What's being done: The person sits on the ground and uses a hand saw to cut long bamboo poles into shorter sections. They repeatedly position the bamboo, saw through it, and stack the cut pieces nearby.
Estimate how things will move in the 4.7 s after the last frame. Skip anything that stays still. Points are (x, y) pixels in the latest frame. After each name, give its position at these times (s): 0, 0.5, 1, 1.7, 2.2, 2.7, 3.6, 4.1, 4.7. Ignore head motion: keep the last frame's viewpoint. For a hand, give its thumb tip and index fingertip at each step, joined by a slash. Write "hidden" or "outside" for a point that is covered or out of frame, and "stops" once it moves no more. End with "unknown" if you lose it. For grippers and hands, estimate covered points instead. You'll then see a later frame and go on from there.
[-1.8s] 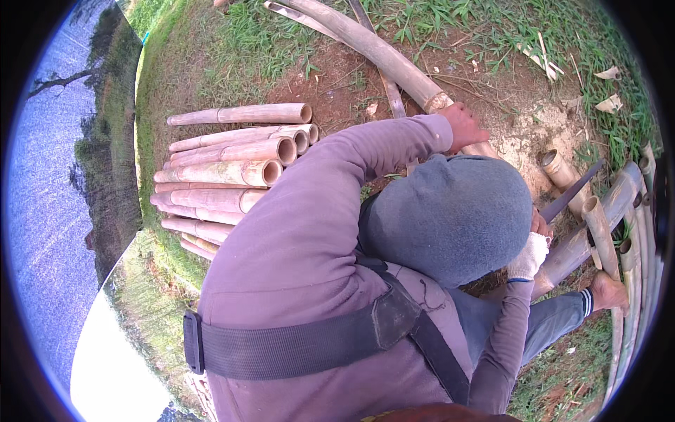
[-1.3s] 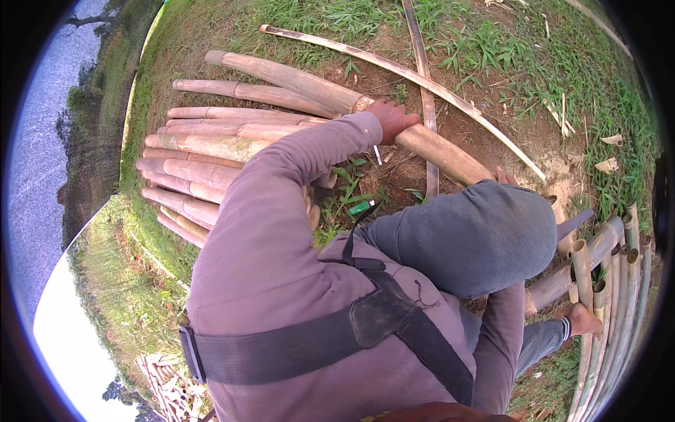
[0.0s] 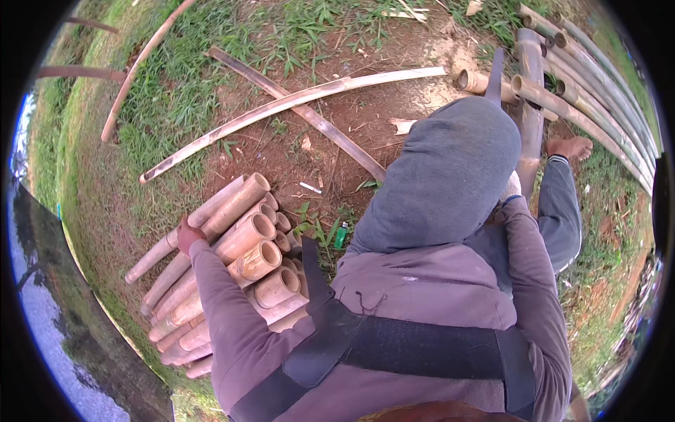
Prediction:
hand saw with orange handle: (495, 79) (511, 129) (522, 139) (521, 138) (508, 130) (509, 128) (522, 93) stops
cut bamboo section: (185, 230) (203, 202) stops
long bamboo pole: (580, 121) (580, 121) (617, 155) (488, 84) (545, 97) (485, 68) (448, 46) stops
split bamboo measuring strip: (290, 101) (290, 101) (290, 101) (290, 101) (290, 101) (290, 101) (293, 131) (332, 74) (347, 64)
left hand: (194, 212)/(190, 202) (371, 85)/(379, 74) (518, 112)/(523, 90) (213, 39)/(200, 22) (456, 95)/(460, 67) (368, 52)/(374, 27) (447, 128)/(447, 119) (472, 118)/(472, 108) (474, 104)/(476, 95)
right hand: (482, 173)/(487, 168) (470, 185)/(475, 183) (469, 192)/(470, 192) (468, 180)/(469, 184) (469, 185)/(473, 190) (476, 177)/(484, 169) (468, 136)/(470, 124) (487, 129)/(489, 110) (488, 113)/(490, 97)

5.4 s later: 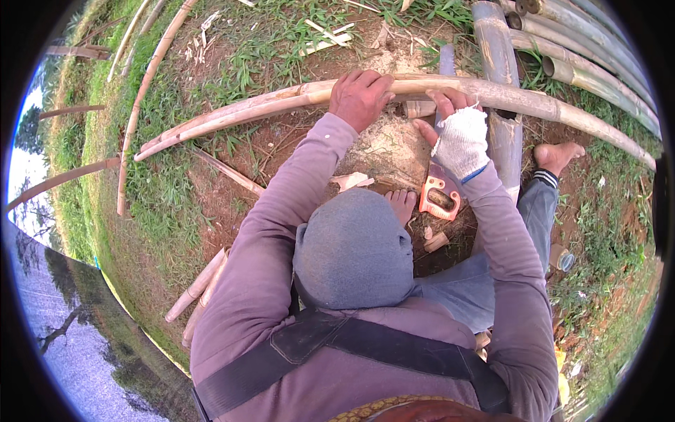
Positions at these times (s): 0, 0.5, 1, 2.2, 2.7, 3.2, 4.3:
hand saw with orange handle: (443, 177) (448, 153) (456, 199) (505, 215) (495, 212) (497, 190) (488, 176)
long bamboo pole: (406, 87) (437, 88) (445, 86) (444, 84) (441, 83) (439, 87) (415, 98)
split bamboo measuring strip: (306, 97) (320, 94) (328, 97) (324, 101) (323, 100) (317, 113) (231, 216)
left hand: (390, 98)/(392, 80) (386, 93)/(391, 71) (393, 95)/(392, 75) (392, 89)/(394, 71) (392, 90)/(395, 71) (389, 110)/(394, 88) (338, 124)/(329, 102)
right hand: (422, 129)/(433, 103) (424, 218)/(430, 200) (444, 283)/(453, 262) (465, 234)/(488, 210) (459, 227)/(481, 204) (472, 234)/(492, 213) (482, 231)/(500, 211)

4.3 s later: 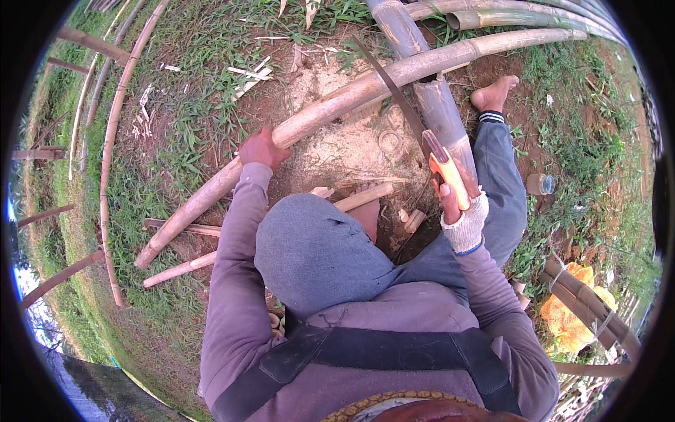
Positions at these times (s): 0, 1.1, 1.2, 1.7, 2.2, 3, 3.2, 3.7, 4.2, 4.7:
hand saw with orange handle: (420, 129) (422, 135) (410, 117) (427, 135) (429, 147) (393, 76) (435, 157) (403, 98) (421, 123) (431, 141)
long bamboo pole: (343, 100) (336, 106) (335, 103) (334, 104) (334, 104) (340, 99) (333, 104) (335, 101) (332, 105) (330, 106)
right hand: (444, 183)/(453, 160) (449, 185)/(455, 160) (436, 158)/(442, 136) (455, 179)/(458, 156) (455, 194)/(462, 168) (422, 119)/(430, 100) (457, 206)/(465, 180) (431, 145)/(438, 132) (449, 167)/(453, 159) (456, 190)/(462, 178)

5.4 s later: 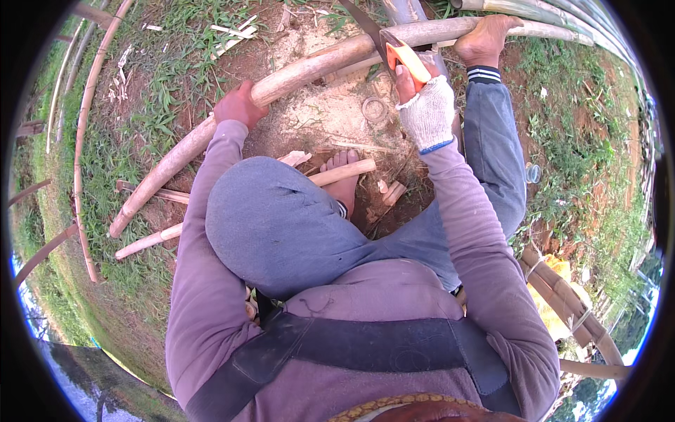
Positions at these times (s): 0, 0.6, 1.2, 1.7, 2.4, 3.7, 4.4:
hand saw with orange handle: (378, 37) (386, 42) (394, 73) (387, 58) (423, 129) (383, 44) (410, 93)
left hand: (262, 109)/(249, 89) (260, 109)/(246, 89) (259, 112)/(246, 88) (260, 108)/(246, 85) (259, 115)/(246, 88) (257, 110)/(246, 86) (252, 118)/(238, 95)
right hand: (402, 79)/(413, 75) (402, 85)/(413, 80) (418, 123)/(427, 116) (413, 108)/(422, 99) (445, 183)/(449, 171) (394, 84)/(406, 82) (421, 142)/(428, 136)

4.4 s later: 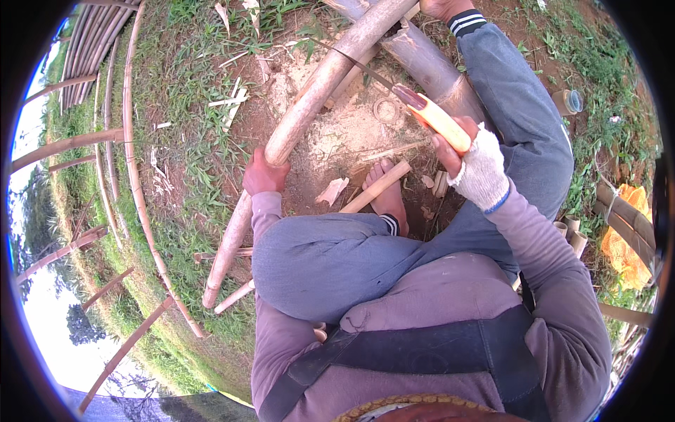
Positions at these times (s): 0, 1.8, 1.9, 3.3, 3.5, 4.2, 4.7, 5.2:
hand saw with orange handle: (399, 91) (352, 47) (352, 47) (365, 77) (358, 67) (324, 22) (383, 92) (385, 94)
long bamboo pole: (314, 95) (318, 89) (317, 89) outside stops
cut bamboo section: hidden hidden hidden (264, 319) (274, 339) (306, 365) stops
left hand: (285, 164)/(263, 149) (285, 164)/(265, 149) (285, 165)/(264, 149) (296, 250)/(286, 240) (291, 303)/(273, 292) (298, 352)/(291, 345) (279, 312)/(270, 308) (324, 114)/(308, 87)
right hand: (432, 137)/(438, 126) (384, 86)/(399, 81) (386, 90)/(401, 85) (375, 124)/(373, 116) (393, 120)/(387, 112) (447, 87)/(436, 76) (417, 142)/(423, 128) (426, 188)/(431, 177)

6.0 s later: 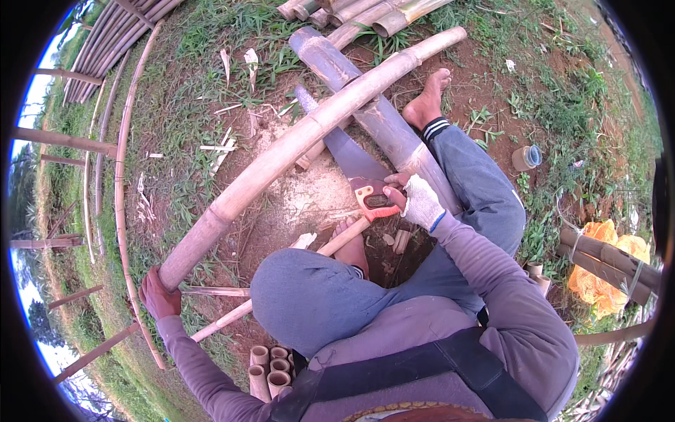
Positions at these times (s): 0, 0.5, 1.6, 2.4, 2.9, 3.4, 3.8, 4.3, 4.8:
hand saw with orange handle: (355, 161) (355, 161) (355, 161) (355, 161) (355, 161) (355, 161) (355, 163) (374, 205) (440, 130)
long bamboo pole: (301, 137) (291, 162) (249, 198) (249, 198) (249, 198) (291, 160) (298, 151) (286, 156) (295, 145)
split bamboo measuring strip: (243, 310) (243, 310) (262, 298) (236, 254) (242, 226) (261, 178) (276, 165) (275, 163) (282, 152)
left hand: (174, 288)/(156, 265) (268, 208)/(240, 183) (255, 296)/(256, 308) (233, 250)/(232, 247) (234, 228)/(236, 226) (279, 180)/(263, 167) (274, 177)/(263, 164) (269, 177)/(257, 164) (269, 176)/(258, 163)
right hand: (387, 192)/(389, 181) (381, 216)/(380, 204) (386, 215)/(380, 206) (386, 164)/(370, 148) (380, 120)/(363, 104) (352, 109)/(340, 91) (389, 230)/(382, 215) (429, 265)/(424, 244) (467, 177)/(473, 156)

